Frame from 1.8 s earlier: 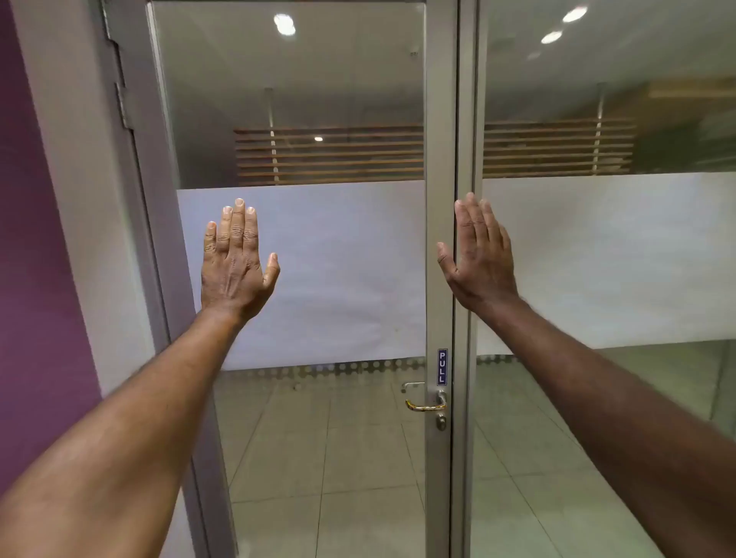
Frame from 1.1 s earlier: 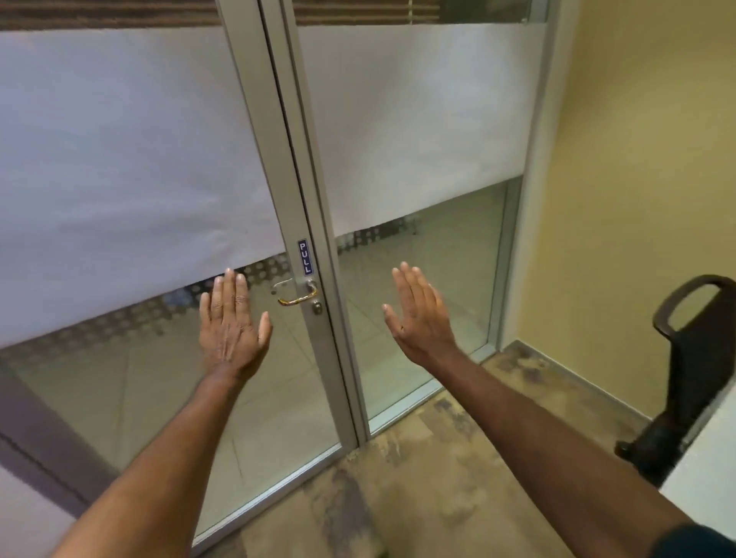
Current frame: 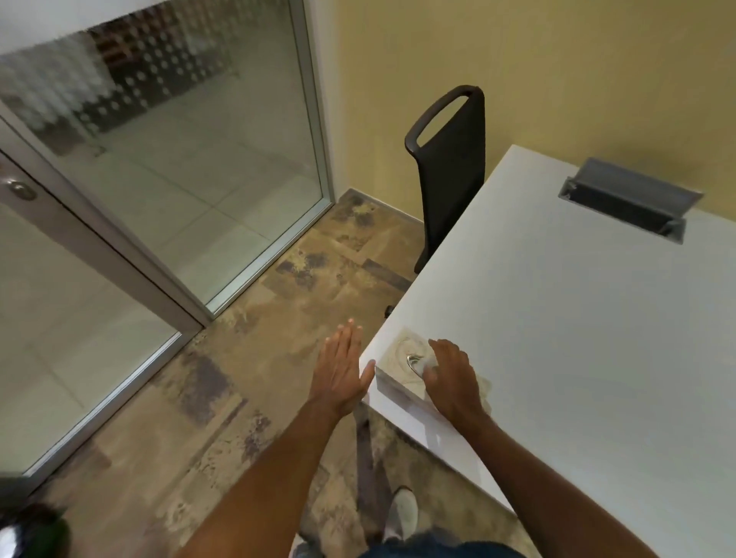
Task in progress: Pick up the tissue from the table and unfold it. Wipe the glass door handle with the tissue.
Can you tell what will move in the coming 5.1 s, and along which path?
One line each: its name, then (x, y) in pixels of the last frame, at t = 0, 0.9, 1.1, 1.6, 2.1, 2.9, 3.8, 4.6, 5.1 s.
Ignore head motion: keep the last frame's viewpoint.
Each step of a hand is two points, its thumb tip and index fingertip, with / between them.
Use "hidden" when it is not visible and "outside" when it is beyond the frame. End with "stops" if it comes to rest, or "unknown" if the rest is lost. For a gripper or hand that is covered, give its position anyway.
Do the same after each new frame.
white paper tissue: (422, 366) (430, 365) (429, 364) (395, 328) (221, 296) (31, 248) outside outside outside
left hand: (371, 360)/(356, 325) (410, 386)/(400, 359) (409, 387)/(400, 360) (384, 328)/(386, 335) (196, 290)/(210, 294) (22, 232)/(18, 223) outside outside outside
right hand: (426, 367)/(431, 350) (432, 363)/(434, 369) (437, 356)/(437, 361) (397, 330)/(400, 321) (228, 286)/(223, 284) (21, 227)/(21, 224) outside outside outside

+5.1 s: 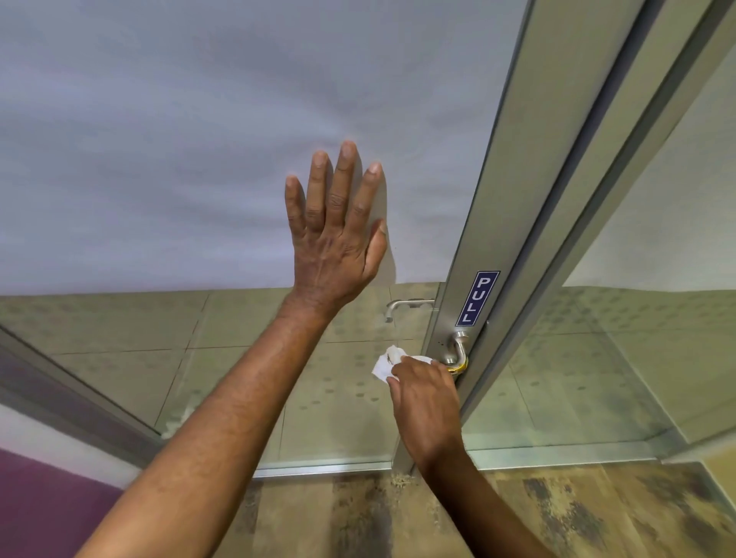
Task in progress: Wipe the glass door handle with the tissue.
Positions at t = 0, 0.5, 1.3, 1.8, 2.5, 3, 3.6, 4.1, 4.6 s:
white paper tissue: (392, 364) (383, 346) (385, 343) (387, 343) (389, 343) (383, 350) (396, 364) (390, 365) (416, 379)
right hand: (395, 380)/(394, 363) (394, 364)/(394, 359) (384, 348)/(391, 352) (383, 349)/(394, 354) (386, 351)/(396, 355) (386, 360)/(395, 357) (423, 382)/(413, 350) (383, 370)/(407, 371) (437, 377)/(434, 362)

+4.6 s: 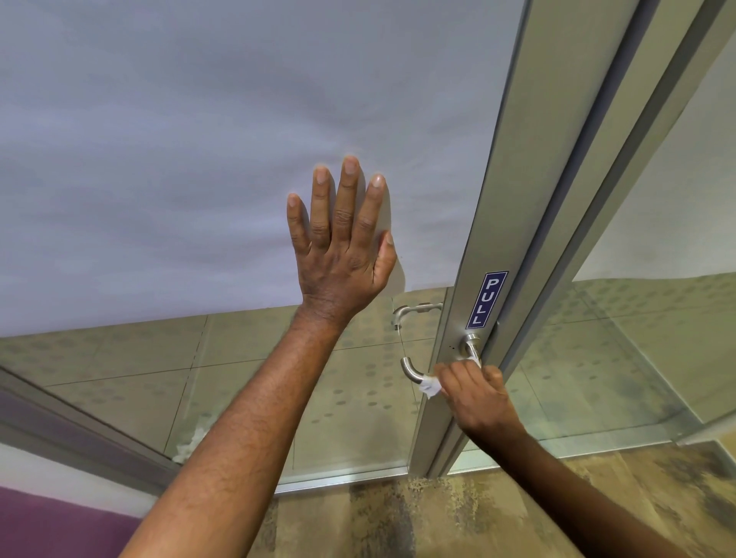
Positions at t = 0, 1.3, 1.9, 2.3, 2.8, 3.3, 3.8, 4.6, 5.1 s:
white paper tissue: (430, 387) (458, 362) (471, 357) (462, 368) (465, 360) (467, 364) (462, 361) (453, 371) (464, 358)
right hand: (452, 383)/(447, 368) (456, 385)/(453, 368) (467, 373)/(475, 364) (464, 361)/(451, 364) (478, 346)/(458, 358) (472, 358)/(462, 367) (469, 354)/(453, 369) (463, 364)/(452, 364) (479, 343)/(453, 344)

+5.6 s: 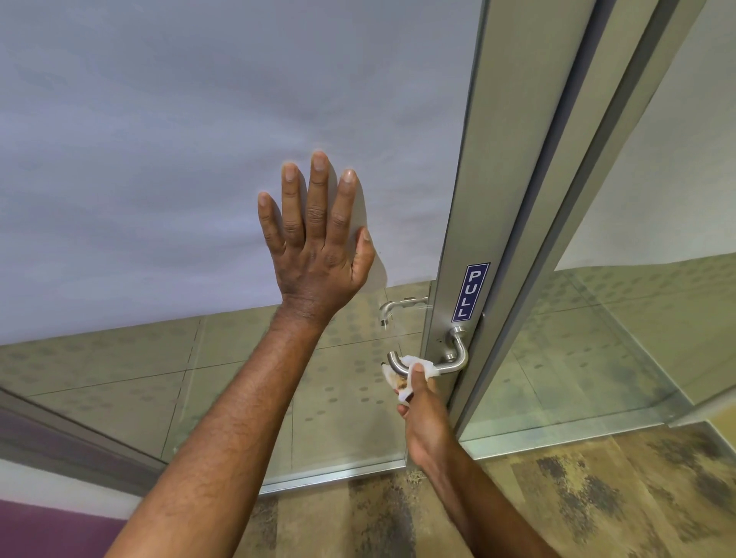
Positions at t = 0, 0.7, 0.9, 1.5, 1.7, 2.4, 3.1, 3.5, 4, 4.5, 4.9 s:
white paper tissue: (409, 374) (434, 372) (434, 354) (437, 348) (437, 347) (438, 344) (439, 346) (436, 341) (433, 340) (434, 362) (476, 362)
left hand: (353, 221)/(334, 168) (351, 223)/(332, 171) (353, 224)/(335, 172) (352, 222)/(331, 169) (352, 223)/(333, 170) (356, 232)/(344, 181) stops
right hand: (416, 369)/(398, 363) (435, 380)/(435, 366) (432, 370)/(442, 353) (430, 385)/(431, 352) (431, 387)/(438, 356) (418, 376)/(438, 345) (418, 380)/(437, 349) (418, 374)/(429, 346) (418, 363)/(423, 340) (427, 382)/(421, 373) (478, 370)/(482, 368)

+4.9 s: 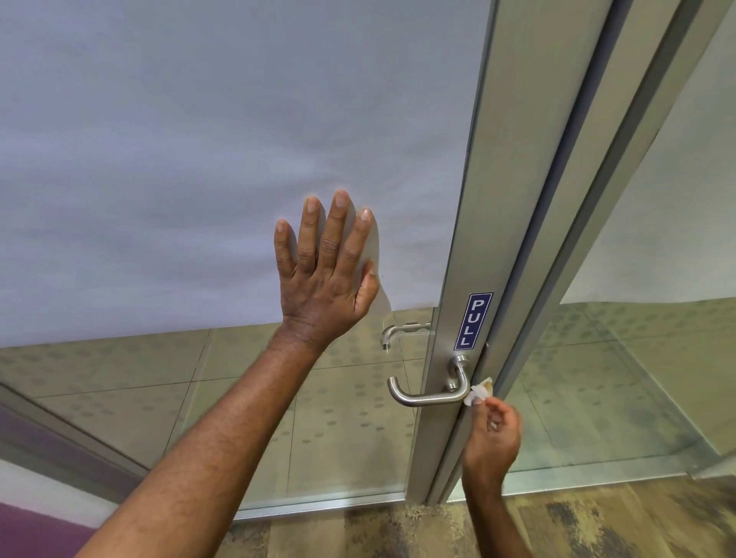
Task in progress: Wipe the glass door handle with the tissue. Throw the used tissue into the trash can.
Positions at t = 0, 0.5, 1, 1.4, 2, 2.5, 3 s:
white paper tissue: (478, 392) (446, 378) (455, 387) (397, 433) outside outside outside
left hand: (363, 257)/(354, 207) (363, 258)/(355, 207) (378, 291)/(365, 233) (396, 437)/(393, 425) outside outside outside
right hand: (480, 401)/(485, 399) (450, 384)/(450, 382) (450, 394)/(460, 393) (402, 447)/(400, 426) outside outside outside

